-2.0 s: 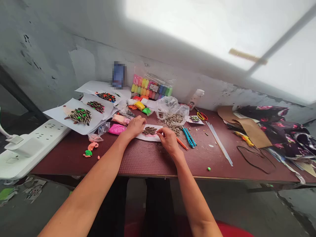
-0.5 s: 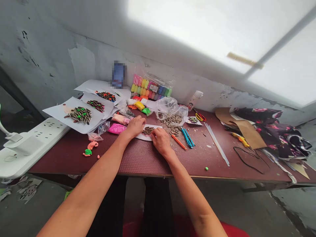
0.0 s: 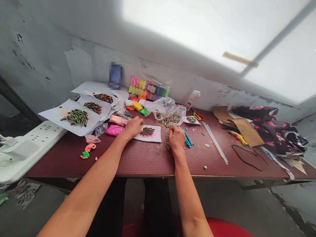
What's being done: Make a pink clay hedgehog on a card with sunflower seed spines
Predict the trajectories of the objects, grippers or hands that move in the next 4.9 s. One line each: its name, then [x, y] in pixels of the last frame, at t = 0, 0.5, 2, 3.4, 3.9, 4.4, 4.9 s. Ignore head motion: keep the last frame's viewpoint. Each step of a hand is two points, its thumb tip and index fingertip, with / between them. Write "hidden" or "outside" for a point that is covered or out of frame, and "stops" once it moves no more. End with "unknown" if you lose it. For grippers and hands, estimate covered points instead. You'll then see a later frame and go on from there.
right hand: [171, 130]/[168, 130] [169, 132]/[167, 134] [151, 135]/[150, 137] [170, 133]/[169, 133] [170, 132]/[169, 133] [173, 136]/[170, 134] [175, 130]/[172, 131]

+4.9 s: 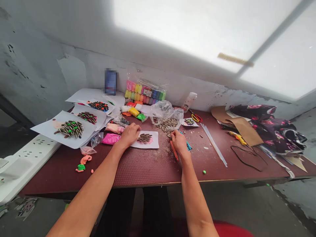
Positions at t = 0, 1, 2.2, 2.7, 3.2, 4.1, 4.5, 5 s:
right hand: [172, 134]/[170, 135] [169, 132]/[167, 133] [159, 135]/[155, 135] [159, 133]/[156, 133] [162, 133]/[160, 133] [156, 135]/[154, 135] [156, 136]/[152, 136] [155, 137]/[151, 138]

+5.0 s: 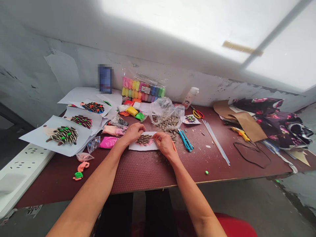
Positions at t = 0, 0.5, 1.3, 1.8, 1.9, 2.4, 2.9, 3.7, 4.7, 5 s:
striped sunflower seed: hidden hidden hidden hidden hidden [160, 126] [155, 138] [152, 139] [151, 139] hidden
right hand: [155, 137]/[152, 138] [155, 138]/[150, 138] [167, 131]/[164, 131] [162, 126]/[159, 126] [162, 126]/[159, 127] [162, 127]/[160, 127] [158, 138]/[154, 138] [156, 139]/[152, 139] [154, 139]/[151, 140] [158, 138]/[155, 138]

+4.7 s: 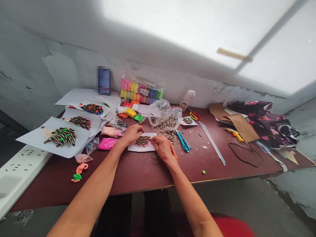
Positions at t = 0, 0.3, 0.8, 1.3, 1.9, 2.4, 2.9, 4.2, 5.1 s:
striped sunflower seed: hidden hidden hidden hidden [159, 140] [159, 140] [158, 137] [149, 140] hidden
right hand: [152, 140]/[150, 141] [157, 139]/[154, 139] [168, 130]/[166, 130] [162, 128]/[161, 128] [162, 139]/[160, 139] [161, 139]/[159, 140] [162, 138]/[158, 138] [151, 141]/[150, 143] [160, 138]/[157, 138]

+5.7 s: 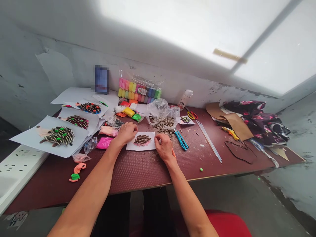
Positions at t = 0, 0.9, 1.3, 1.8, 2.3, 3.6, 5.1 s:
right hand: [156, 138]/[154, 139] [151, 141]/[149, 141] [150, 140]/[149, 142] [156, 138]/[154, 139] [163, 138]/[160, 136] [156, 127]/[155, 128] [162, 126]/[158, 123]

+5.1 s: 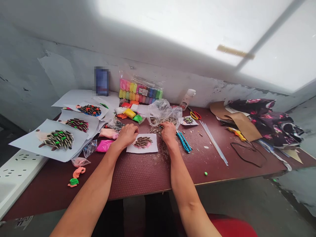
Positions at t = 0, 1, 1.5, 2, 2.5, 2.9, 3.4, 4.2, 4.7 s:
striped sunflower seed: hidden hidden hidden hidden hidden [154, 125] [155, 139] [151, 142] [151, 142]
right hand: [164, 127]/[159, 124] [153, 130]/[153, 130] [155, 131]/[155, 132] [155, 125]/[153, 125] [158, 129]/[155, 130] [155, 126]/[153, 125] [156, 139]/[153, 140] [154, 142]/[151, 144] [153, 142]/[151, 143]

